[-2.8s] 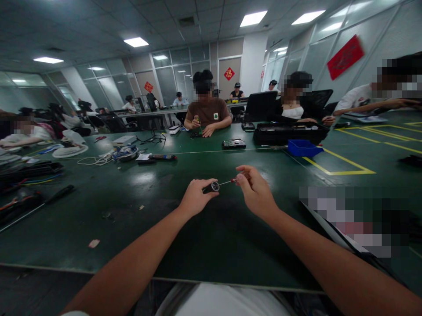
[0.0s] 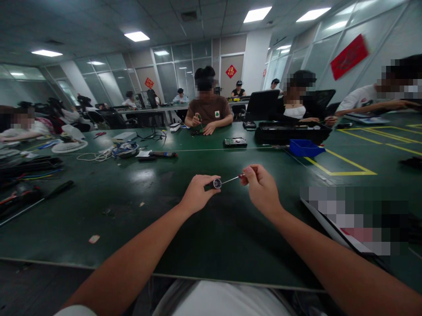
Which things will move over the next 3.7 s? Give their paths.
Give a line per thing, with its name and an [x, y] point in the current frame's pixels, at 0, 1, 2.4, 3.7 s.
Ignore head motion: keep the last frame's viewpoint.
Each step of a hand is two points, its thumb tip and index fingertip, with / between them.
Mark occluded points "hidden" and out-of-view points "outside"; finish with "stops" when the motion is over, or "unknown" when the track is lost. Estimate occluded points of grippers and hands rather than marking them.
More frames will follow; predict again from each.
small round metal insert: [218, 183] [216, 183] [215, 185] [225, 189]
right hand: [245, 167]/[242, 172] [240, 174]/[237, 176] [238, 174]/[236, 178] [251, 170]/[247, 169]

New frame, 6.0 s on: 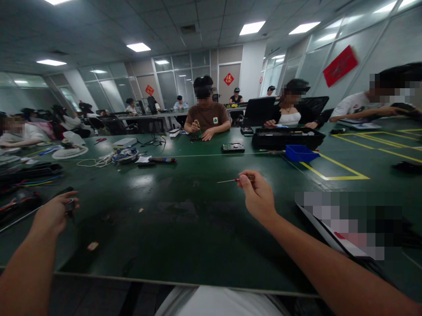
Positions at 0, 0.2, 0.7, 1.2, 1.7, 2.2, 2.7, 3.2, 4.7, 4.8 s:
small black cylindrical housing: [69, 206] [70, 206] [71, 204] [89, 197] [106, 191] [178, 181] [204, 189] [207, 191] stops
small red-handled screwdriver: [237, 180] [236, 180] [236, 181] [235, 182] [233, 183] [234, 181] [231, 183] [229, 185] stops
right hand: [242, 175]/[239, 177] [241, 176]/[238, 177] [241, 176]/[238, 178] [240, 177]/[237, 179] [238, 177]/[235, 179] [237, 176]/[235, 178] [236, 177]/[233, 178] [232, 181]/[229, 181] [230, 182]/[228, 184] [229, 184]/[227, 184]

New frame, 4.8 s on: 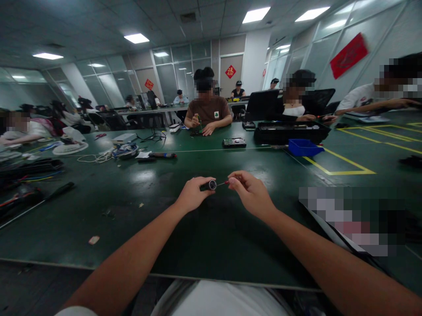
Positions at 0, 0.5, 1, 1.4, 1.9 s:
small round metal insert: [213, 185] [213, 184] [212, 185] [214, 187] [218, 195]
right hand: [230, 178]/[227, 179] [234, 175]/[230, 177] [241, 172]/[236, 174] [237, 174]/[234, 177] [239, 173]/[236, 177]

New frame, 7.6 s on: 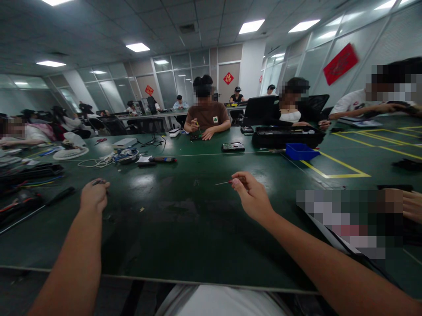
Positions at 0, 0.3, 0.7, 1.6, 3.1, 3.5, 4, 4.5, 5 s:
small black cylindrical housing: hidden [168, 175] [212, 185] [211, 189] [212, 191] [211, 190] [205, 181] [211, 199] hidden
small round metal insert: hidden hidden [215, 184] [215, 189] [217, 190] [218, 191] [214, 207] hidden hidden
right hand: [234, 180]/[231, 178] [233, 180]/[231, 183] [243, 175]/[240, 174] [233, 181]/[231, 182] [237, 178]/[234, 180] [239, 177]/[236, 179] stops

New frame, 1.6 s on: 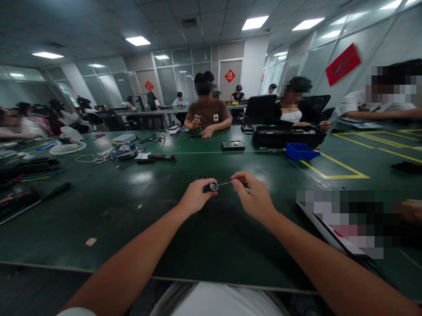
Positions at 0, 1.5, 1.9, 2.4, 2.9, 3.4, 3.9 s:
small black cylindrical housing: [210, 187] [211, 190] [210, 188] [204, 179] [210, 197] hidden hidden
small round metal insert: [214, 187] [216, 189] [218, 189] [213, 205] hidden hidden hidden
left hand: [215, 193]/[218, 184] [217, 195]/[220, 185] [216, 194]/[218, 186] [210, 182]/[210, 174] [217, 202]/[217, 199] [214, 208]/[213, 204] [213, 206]/[213, 203]
right hand: [233, 180]/[231, 180] [238, 177]/[234, 178] [239, 175]/[236, 178] stops

